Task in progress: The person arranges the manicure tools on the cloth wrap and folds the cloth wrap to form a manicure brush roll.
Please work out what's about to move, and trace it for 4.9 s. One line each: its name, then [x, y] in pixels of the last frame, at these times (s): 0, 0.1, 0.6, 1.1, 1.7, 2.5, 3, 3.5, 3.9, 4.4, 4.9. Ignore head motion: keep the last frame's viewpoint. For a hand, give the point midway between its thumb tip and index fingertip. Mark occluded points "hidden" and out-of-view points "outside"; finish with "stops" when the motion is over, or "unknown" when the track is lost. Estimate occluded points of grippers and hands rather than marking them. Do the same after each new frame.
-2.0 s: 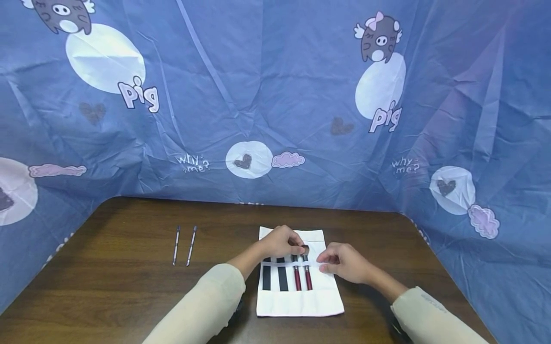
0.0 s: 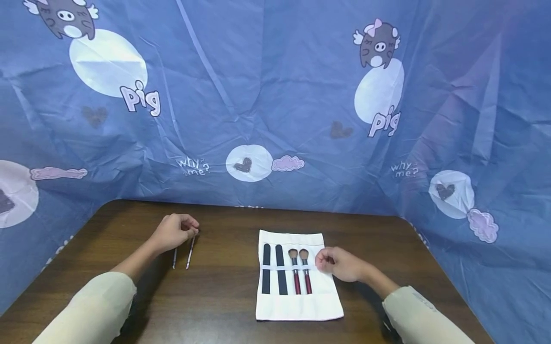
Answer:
thin metal cuticle pusher: [191, 249] [191, 249] [191, 248] [190, 250] [197, 249] [220, 240] [248, 233] [273, 228] [287, 228] [303, 233] [311, 242]
left hand: [199, 227] [198, 229] [203, 233] [206, 233] [212, 236] [229, 222] [251, 212] [270, 208] [283, 210] [298, 214] [304, 221]

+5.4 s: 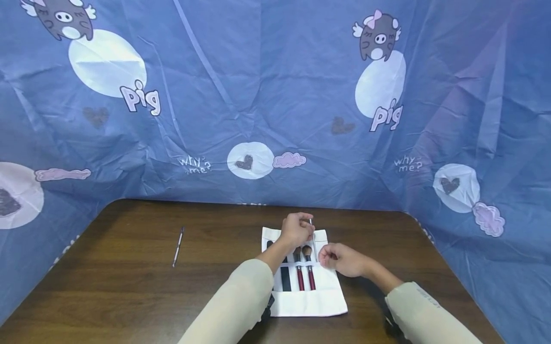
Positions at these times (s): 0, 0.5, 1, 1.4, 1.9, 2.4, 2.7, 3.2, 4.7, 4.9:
thin metal cuticle pusher: [313, 241] [316, 245] [316, 259] [316, 268] stops
left hand: [308, 220] [312, 225] [313, 235] [311, 242] [311, 248] [311, 246] [303, 238] [273, 226] [187, 227] [188, 229]

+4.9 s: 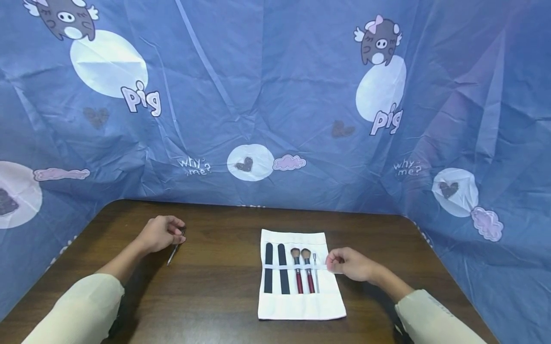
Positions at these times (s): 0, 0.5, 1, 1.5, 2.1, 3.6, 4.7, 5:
thin metal cuticle pusher: [176, 246] [177, 246] [196, 248] [237, 237] [274, 222] [321, 244] [322, 256] [323, 261]
left hand: [187, 231] [196, 232] [215, 231] [248, 218] [275, 202] [316, 223] [312, 235] [312, 239]

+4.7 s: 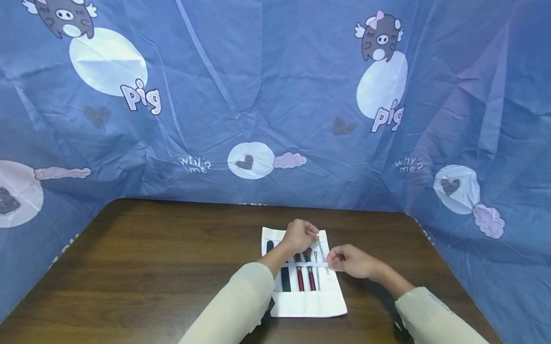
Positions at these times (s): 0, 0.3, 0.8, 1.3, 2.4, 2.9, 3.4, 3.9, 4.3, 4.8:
white cloth tool wrap: [300, 271] [300, 271] [300, 271] [300, 271] [299, 271] [299, 272] [298, 273] [291, 275] [286, 274] [285, 275]
thin metal cuticle pusher: [317, 271] [317, 271] [317, 271] [317, 271] [317, 271] [317, 271] [314, 260] [306, 260] [297, 258] [295, 258]
thin metal cuticle pusher: [323, 254] [324, 258] [326, 269] [327, 272] hidden [324, 260] [322, 259] [312, 257] [300, 251] [298, 251]
left hand: [313, 233] [313, 237] [318, 245] [318, 249] [300, 236] [284, 239] [280, 242] [268, 249] [257, 264] [255, 261]
right hand: [324, 260] [323, 260] [323, 260] [323, 260] [306, 264] [294, 289] [296, 289] [303, 287] [313, 271] [309, 270]

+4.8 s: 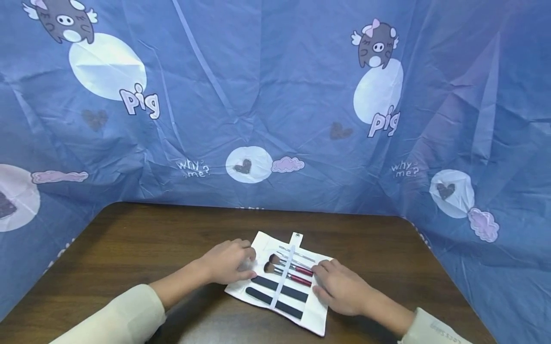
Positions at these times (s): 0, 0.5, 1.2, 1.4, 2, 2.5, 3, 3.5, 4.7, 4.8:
thin metal cuticle pusher: [296, 254] [292, 254] [285, 253] stops
left hand: [253, 265] [249, 273] [243, 285] [244, 285] [242, 289] [247, 304] [242, 305] [244, 276] [248, 262] [251, 265]
right hand: [307, 273] [297, 286] [303, 281] unknown

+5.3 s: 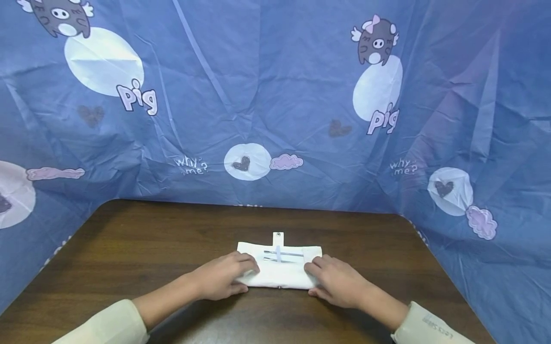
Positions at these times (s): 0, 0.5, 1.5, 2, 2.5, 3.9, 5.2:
white cloth tool wrap: [279, 267] [279, 260] [279, 254] stops
left hand: [252, 274] [254, 259] [255, 242] [268, 242] stops
right hand: [303, 274] [302, 259] [299, 244] [286, 242] [283, 238] [276, 236] [275, 243]

